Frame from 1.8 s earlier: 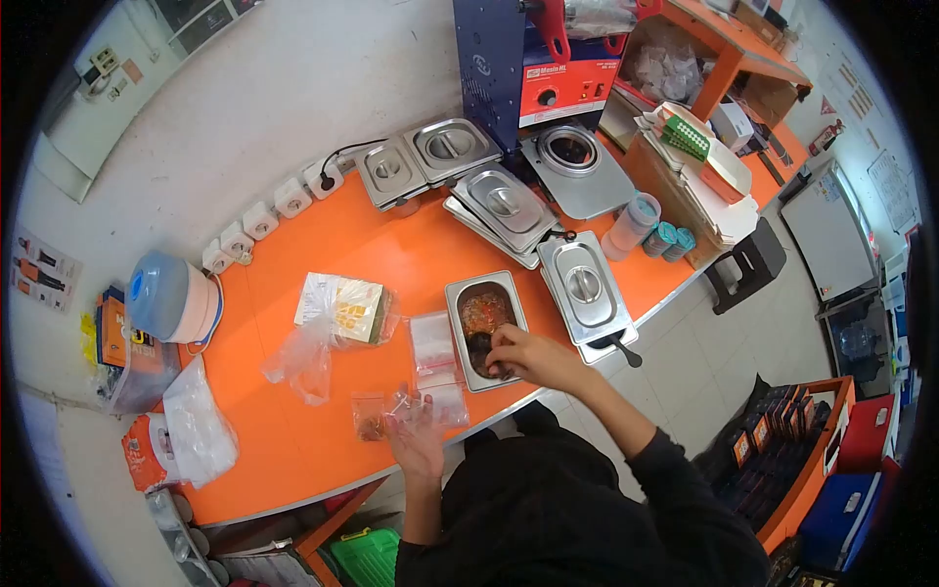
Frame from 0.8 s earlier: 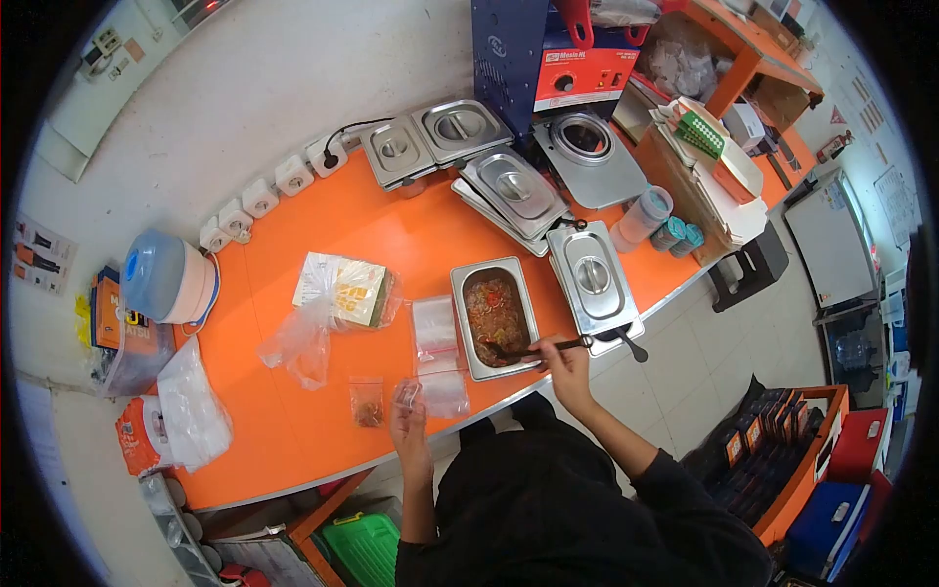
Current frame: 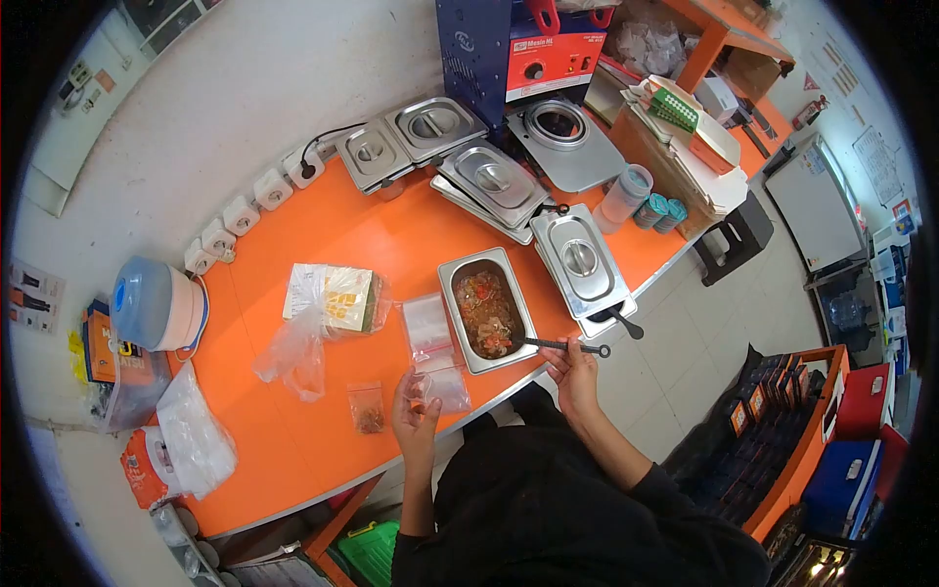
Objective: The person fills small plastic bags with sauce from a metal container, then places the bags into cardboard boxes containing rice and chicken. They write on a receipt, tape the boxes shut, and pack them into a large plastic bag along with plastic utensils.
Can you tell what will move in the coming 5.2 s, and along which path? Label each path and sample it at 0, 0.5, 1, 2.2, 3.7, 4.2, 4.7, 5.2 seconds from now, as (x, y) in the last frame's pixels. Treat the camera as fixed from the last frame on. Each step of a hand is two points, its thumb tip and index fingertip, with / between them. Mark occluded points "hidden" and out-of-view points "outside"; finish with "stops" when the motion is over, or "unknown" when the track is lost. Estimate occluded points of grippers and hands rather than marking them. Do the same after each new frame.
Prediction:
black long-handled spoon: (540, 343) (544, 339) (565, 297) (575, 294) (513, 356) stops
small clear zip bag: (424, 393) (442, 377) (467, 328) (470, 310) (486, 334) (486, 348) (471, 357) (422, 367)
left hand: (439, 401)/(410, 370) (458, 390)/(422, 355) (488, 339)/(456, 302) (500, 323)/(455, 285) (487, 327)/(484, 321) (454, 333)/(456, 326) (464, 342)/(461, 336) (392, 367)/(389, 364)
right hand: (578, 336)/(560, 341) (583, 335)/(565, 338) (624, 292)/(596, 295) (624, 297)/(597, 294) (494, 329)/(503, 332) (513, 325)/(517, 318) (481, 352)/(482, 341) (504, 339)/(494, 309)

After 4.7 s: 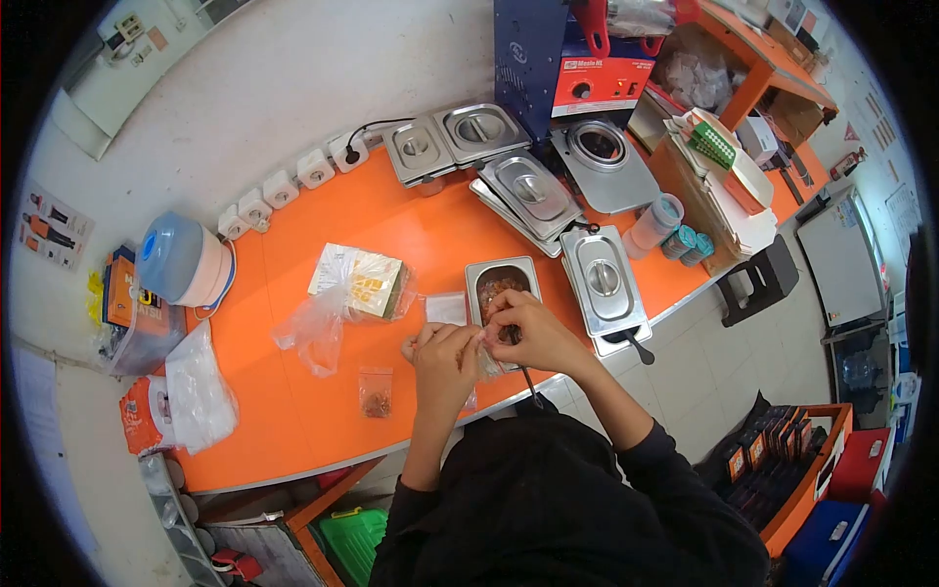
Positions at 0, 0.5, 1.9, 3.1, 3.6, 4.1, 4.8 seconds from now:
small clear zip bag: (484, 357) (436, 359) (376, 398) stops
small clear zip bag: hidden hidden hidden (405, 434) (498, 397) (562, 376) (508, 386)
left hand: (480, 340)/(479, 334) (407, 352)/(405, 350) (431, 453)/(428, 455) (393, 433)/(355, 423) (492, 398)/(486, 394) (551, 393)/(552, 388) (506, 374)/(507, 375)
right hand: (495, 352)/(498, 342) (519, 345)/(514, 314) (590, 464)/(590, 457) (423, 425)/(416, 428) (513, 413)/(520, 410) (576, 410)/(579, 390) (523, 389)/(515, 368)

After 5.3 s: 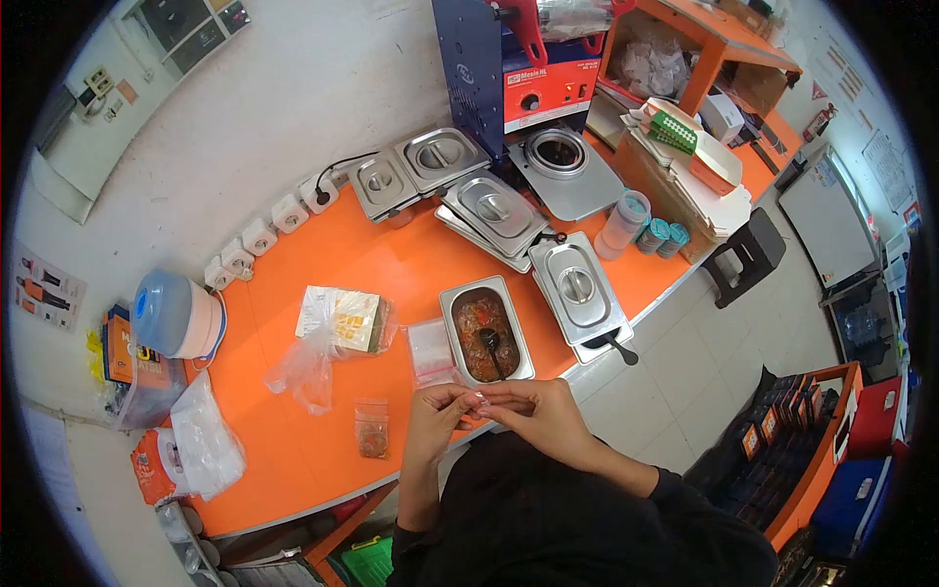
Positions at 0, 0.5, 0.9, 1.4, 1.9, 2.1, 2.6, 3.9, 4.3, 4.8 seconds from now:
black long-handled spoon: (496, 362) (496, 362) (496, 362) (496, 362) (496, 362) (496, 362) (496, 362) (496, 362) (496, 362) (497, 333)
small clear zip bag: (477, 406) (474, 407) (475, 413) (475, 414) (475, 412) (472, 396) (472, 397) (486, 426) (444, 418) (457, 430)
left hand: (471, 391)/(478, 396) (470, 393)/(475, 399) (472, 398)/(473, 403) (472, 401)/(476, 402) (470, 398)/(474, 402) (467, 399)/(474, 407) (482, 404)/(479, 399) (504, 436)/(488, 404) (468, 436)/(455, 401) (477, 434)/(459, 414)
right hand: (488, 410)/(481, 389) (488, 406)/(478, 392) (487, 413)/(478, 397) (488, 415)/(478, 397) (488, 412)/(479, 396) (484, 419)/(482, 405) (483, 406)/(490, 401) (492, 419)/(506, 398) (513, 411)/(538, 384) (497, 347)/(497, 333)

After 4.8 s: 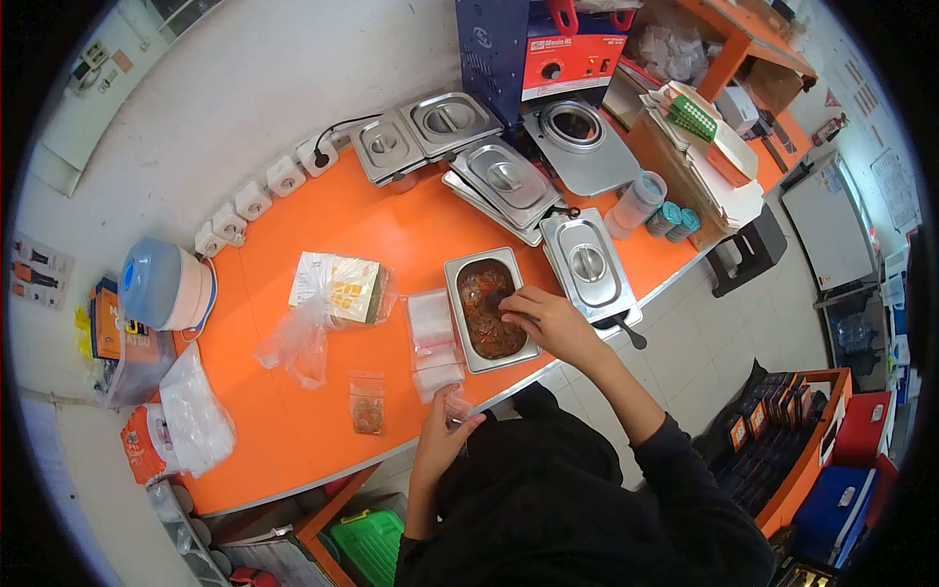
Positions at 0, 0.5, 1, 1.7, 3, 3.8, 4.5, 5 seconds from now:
black long-handled spoon: (508, 308) (502, 332) (523, 334) (546, 350) (573, 320) (515, 333) (490, 344) (490, 344)
small clear zip bag: (459, 409) (470, 420) (440, 398) (428, 408) (469, 322) (480, 316) (482, 338) (504, 369)
left hand: (481, 414)/(461, 392) (486, 428)/(471, 403) (438, 410)/(443, 381) (430, 414)/(424, 383) (485, 335)/(458, 293) (503, 325)/(472, 281) (506, 350)/(470, 302) (482, 360)/(479, 359)
right hand: (508, 323)/(508, 309) (519, 357)/(510, 345) (530, 329)/(526, 336) (582, 352)/(566, 354) (625, 326)/(602, 324) (539, 390)/(542, 371) (491, 360)/(502, 323) (517, 374)/(522, 368)

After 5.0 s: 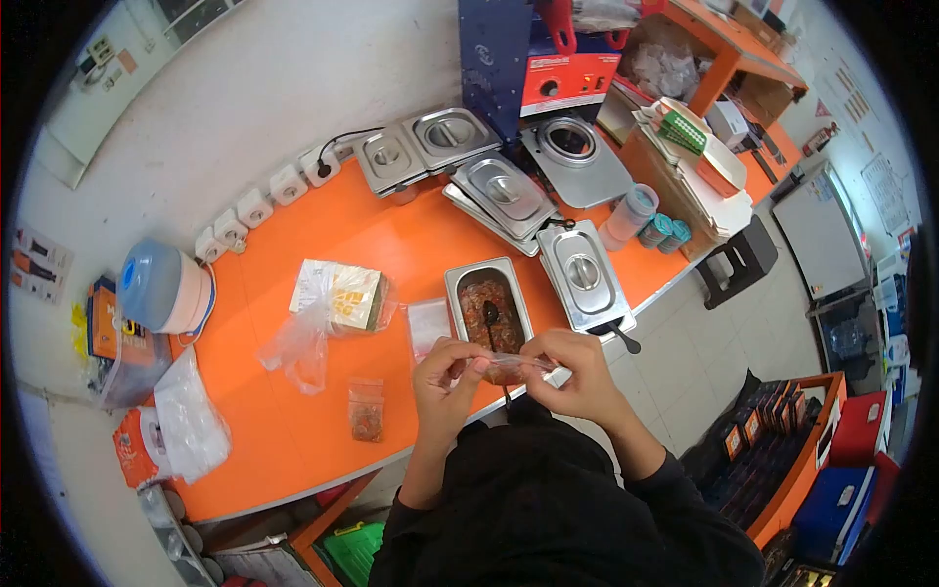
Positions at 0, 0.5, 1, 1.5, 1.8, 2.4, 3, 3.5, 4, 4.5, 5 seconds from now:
small clear zip bag: (506, 368) (461, 398) (372, 398) (374, 410) stops
small clear zip bag: hidden hidden hidden hidden (423, 382) (464, 363) (477, 407) (469, 399) (479, 395) (484, 385) (488, 402)
left hand: (486, 359)/(483, 358) (450, 386)/(446, 382) (370, 400)/(361, 394) (403, 386)/(387, 367) (406, 390)/(395, 371) (463, 379)/(461, 373) (471, 393)/(473, 390) (473, 392)/(474, 395) (483, 400)/(487, 406) (471, 404)/(465, 410) (502, 416)/(482, 376)
right hand: (520, 371)/(525, 364) (477, 394)/(479, 387) (495, 387)/(490, 380) (497, 399)/(485, 379) (448, 394)/(445, 378) (479, 380)/(478, 378) (484, 404)/(481, 389) (485, 401)/(471, 389) (483, 406)/(490, 409) (508, 385)/(522, 382) (504, 395)/(515, 374)

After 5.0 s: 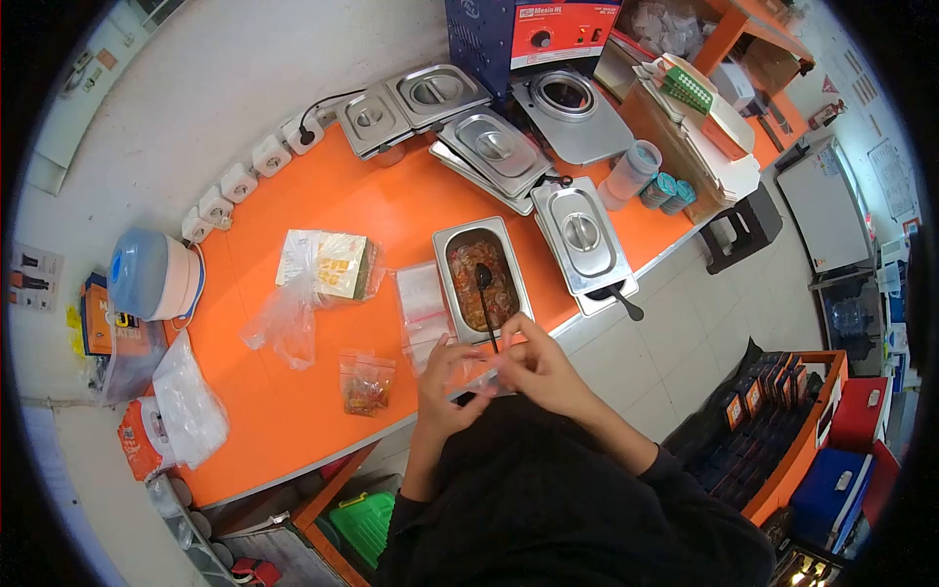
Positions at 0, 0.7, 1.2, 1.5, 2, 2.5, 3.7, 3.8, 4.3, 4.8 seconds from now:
black long-handled spoon: (487, 313) (495, 284) (500, 306) (516, 315) (543, 315) (543, 323) (542, 326) (542, 327) (543, 326) (554, 314)
small clear zip bag: (478, 376) (396, 380) (396, 372) (394, 374) (391, 364) (398, 352) (401, 349) (402, 349) (420, 339) (434, 322)
left hand: (494, 390)/(471, 347) (366, 383)/(380, 353) (392, 378)/(380, 351) (386, 377)/(377, 350) (404, 364)/(379, 341) (419, 359)/(388, 329) (424, 355)/(387, 323) (428, 355)/(391, 321) (440, 344)/(409, 309) (457, 330)/(430, 294)
right hand: (495, 368)/(506, 345) (490, 291)/(485, 282) (522, 332)/(504, 316) (522, 313)/(518, 316) (573, 311)/(559, 314) (572, 321)/(557, 323) (574, 328)/(558, 327) (576, 328)/(560, 329) (576, 329)/(560, 329) (590, 316)/(572, 317)

